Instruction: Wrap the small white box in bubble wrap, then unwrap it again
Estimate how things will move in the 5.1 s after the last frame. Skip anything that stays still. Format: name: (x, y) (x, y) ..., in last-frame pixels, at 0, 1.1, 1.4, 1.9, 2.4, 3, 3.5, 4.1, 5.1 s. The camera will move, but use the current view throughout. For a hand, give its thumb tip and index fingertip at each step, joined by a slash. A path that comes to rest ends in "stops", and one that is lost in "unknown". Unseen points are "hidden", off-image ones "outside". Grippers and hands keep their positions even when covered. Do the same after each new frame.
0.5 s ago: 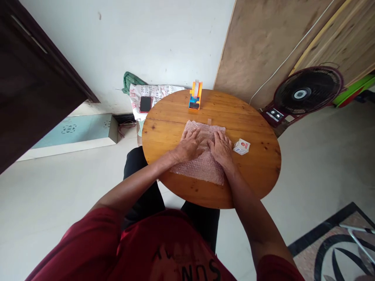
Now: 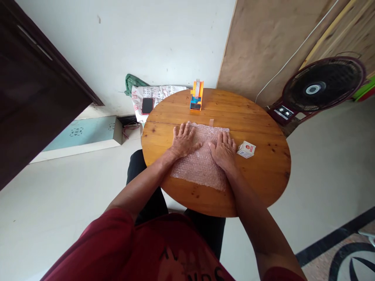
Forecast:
left hand: (201, 143)/(194, 129) (204, 155)/(206, 143) (205, 172)/(209, 153) (205, 172)/(209, 153) (215, 155)/(217, 141) (216, 156)/(217, 142) (211, 148)/(207, 133) (210, 149)/(207, 134) (211, 163)/(212, 146)
right hand: (211, 142)/(220, 133) (213, 142)/(220, 132) (216, 142)/(221, 133) (216, 143)/(219, 134) (217, 142)/(220, 136) (219, 143)/(219, 133) (217, 141)/(219, 133) stops

